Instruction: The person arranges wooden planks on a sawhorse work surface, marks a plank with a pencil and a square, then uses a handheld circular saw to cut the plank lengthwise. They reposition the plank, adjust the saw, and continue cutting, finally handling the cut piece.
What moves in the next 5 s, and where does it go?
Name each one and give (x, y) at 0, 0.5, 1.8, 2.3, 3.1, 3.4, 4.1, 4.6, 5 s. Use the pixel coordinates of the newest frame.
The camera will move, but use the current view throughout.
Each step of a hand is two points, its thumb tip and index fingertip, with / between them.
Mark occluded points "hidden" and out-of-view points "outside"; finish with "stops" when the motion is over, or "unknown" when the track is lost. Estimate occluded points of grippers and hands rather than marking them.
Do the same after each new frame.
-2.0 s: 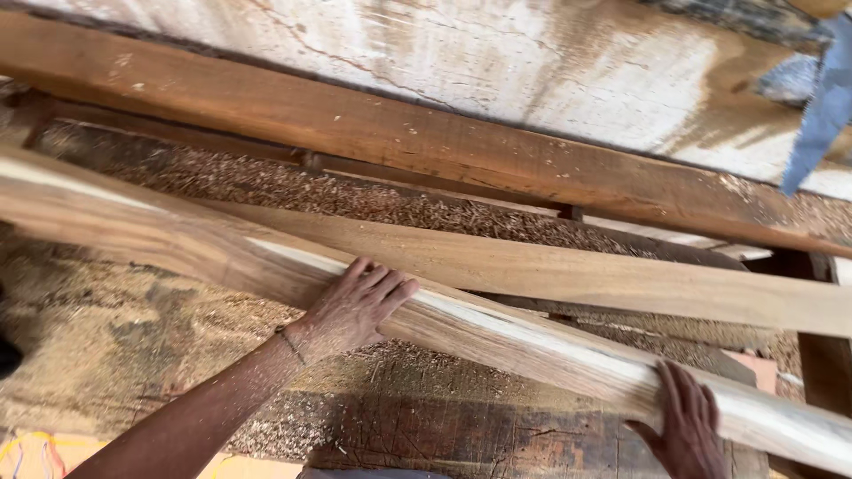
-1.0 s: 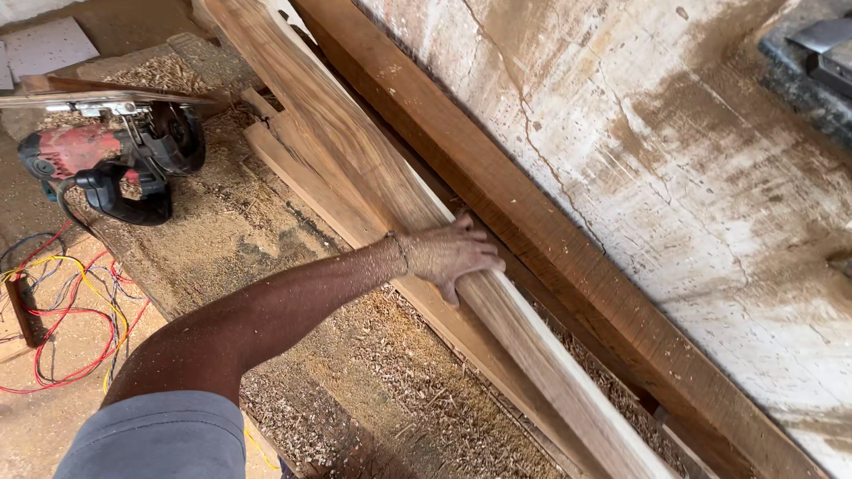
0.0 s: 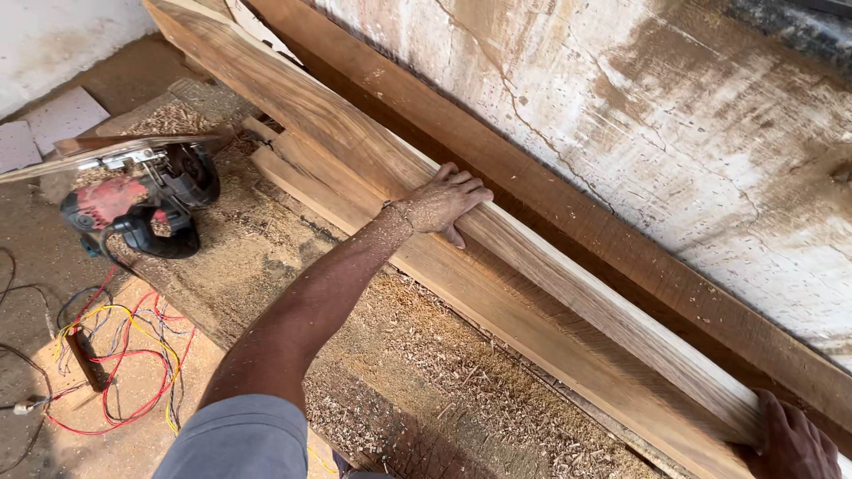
wooden beam with pale sapwood streak: (499, 237) (508, 210) (507, 217) (484, 237) (457, 266) (464, 259) (476, 256) (486, 239) (501, 233)
left hand: (460, 254)/(491, 192) (469, 240)/(503, 176) (470, 242)/(506, 174) (467, 244)/(483, 180) (439, 280)/(449, 222) (442, 284)/(447, 217) (449, 270)/(467, 201) (467, 238)/(468, 170) (488, 232)/(481, 180)
right hand: (724, 444)/(762, 373) (720, 427)/(761, 359) (720, 448)/(760, 388) (710, 439)/(756, 429) (646, 469)/(679, 435) outside/(690, 445) (654, 463)/(692, 403) (680, 409)/(717, 375) (643, 404)/(680, 384)

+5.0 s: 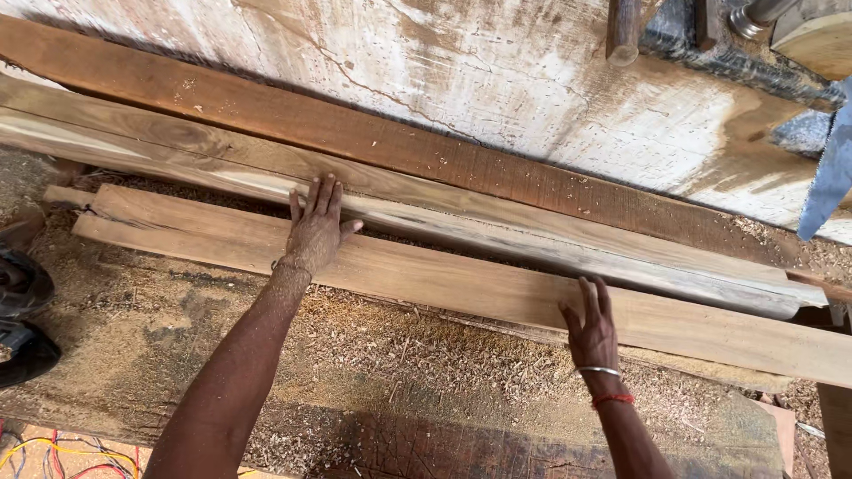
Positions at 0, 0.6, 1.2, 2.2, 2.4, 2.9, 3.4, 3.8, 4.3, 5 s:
wooden beam with pale sapwood streak: (393, 202) (434, 205) stops
light wooden plank with cracked tenon end: (459, 283) (473, 289) (479, 289) (477, 336) (497, 355) (497, 368) (499, 403) (451, 397) (379, 398) (405, 436)
left hand: (368, 210)/(341, 163) (393, 259)/(373, 213) (374, 307)/(392, 234) (358, 353)/(387, 273) (372, 362)/(394, 282) (397, 376)/(412, 297) (460, 429)/(466, 355) (336, 339)/(322, 308) (218, 297)/(206, 317) (222, 299)/(210, 317)
right hand: (560, 305)/(583, 275) (559, 336)/(592, 280) (576, 349)/(584, 273) (572, 406)/(579, 327) (573, 416)/(590, 342) (573, 380)/(585, 318) (564, 388)/(582, 341) (467, 408)/(478, 360) (432, 359)/(444, 363) (397, 384)/(450, 366)

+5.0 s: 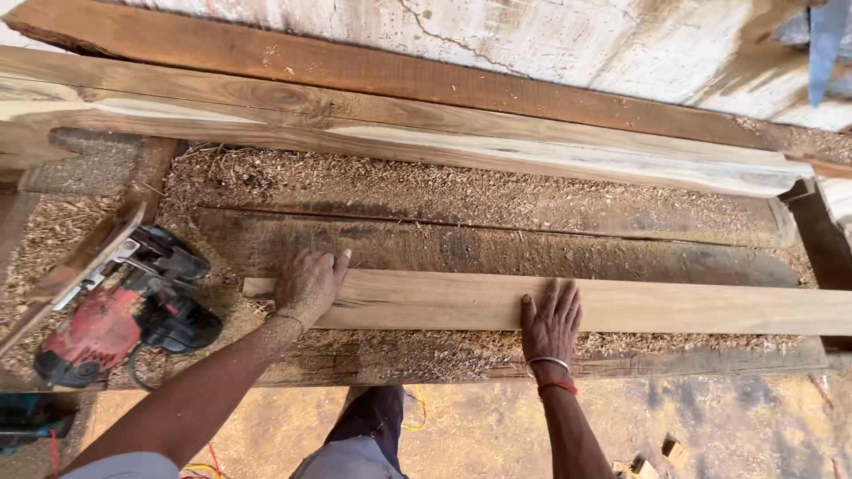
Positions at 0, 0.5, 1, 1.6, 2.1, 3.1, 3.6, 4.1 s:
light wooden plank with cracked tenon end: (579, 306) (547, 301) (505, 302) (521, 307) (521, 307) (521, 307) (476, 311) (438, 359)
red and black circular saw with wooden guide: (122, 306) (122, 306) (122, 306) (122, 306) (127, 289) outside outside outside
left hand: (352, 247)/(333, 272) (354, 247)/(338, 276) (372, 248)/(361, 265) (189, 409)/(203, 400) (80, 364)/(69, 321) (221, 373)/(240, 364) (409, 316)/(425, 289) (410, 357)/(428, 324)
right hand: (525, 290)/(562, 268) (526, 296)/(558, 272) (487, 297)/(514, 287) (302, 336)/(279, 332) (263, 303)/(251, 308) outside outside outside

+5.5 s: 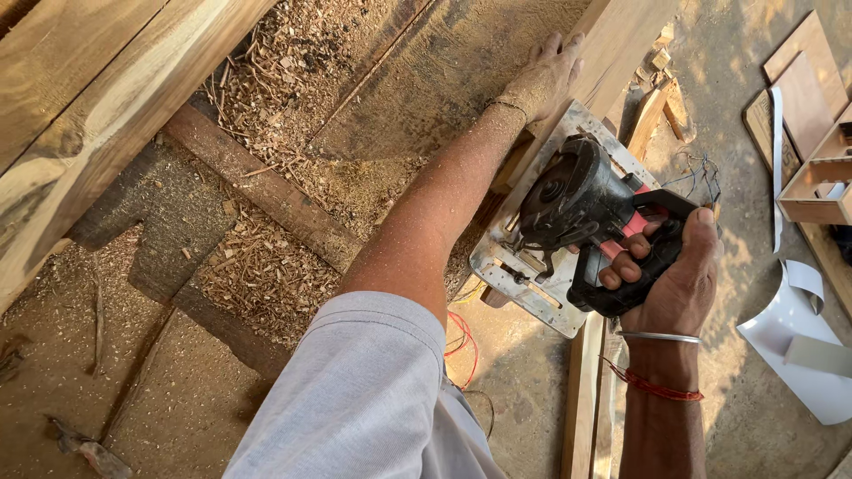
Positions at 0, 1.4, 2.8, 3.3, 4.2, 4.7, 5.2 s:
light wooden plank with cracked tenon end: (619, 40) (636, 14) outside outside outside outside outside
red and black circular saw with wooden guide: (582, 220) (602, 188) (619, 158) (623, 154) (625, 151) (678, 202) outside
left hand: (585, 57)/(585, 19) (588, 51)/(587, 19) (590, 48)/(590, 13) (590, 47)/(590, 14) (593, 45)/(591, 13) (473, 100)/(484, 89) (410, 162)/(419, 150)
right hand: (716, 213)/(657, 229) (737, 170)/(675, 194) (755, 126)/(691, 150) (759, 122)/(691, 148) (756, 118)/(691, 145) (839, 162)/(767, 180) outside

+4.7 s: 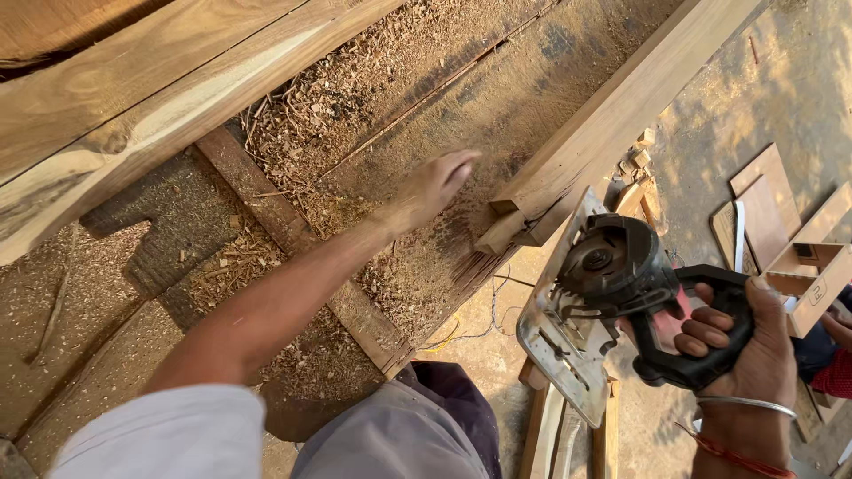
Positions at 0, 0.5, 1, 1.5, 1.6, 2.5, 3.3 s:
red and black circular saw with wooden guide: (626, 293) (681, 107) outside outside outside outside outside
left hand: (469, 171)/(480, 163) (404, 214)/(414, 204) (406, 217)/(406, 206) (420, 138)/(420, 133) (424, 119)/(426, 114) (523, 148)/(504, 142) (500, 185)/(473, 178)
right hand: (763, 283)/(708, 287) (832, 69)/(803, 84) outside outside outside outside (645, 201)/(647, 191)

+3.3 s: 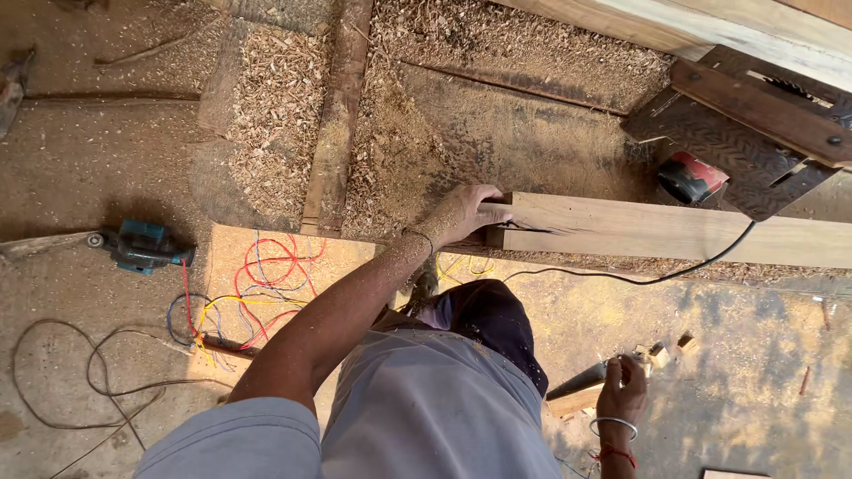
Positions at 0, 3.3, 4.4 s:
left hand: (512, 213)/(499, 198) (605, 134)/(594, 137) (531, 233)/(525, 220)

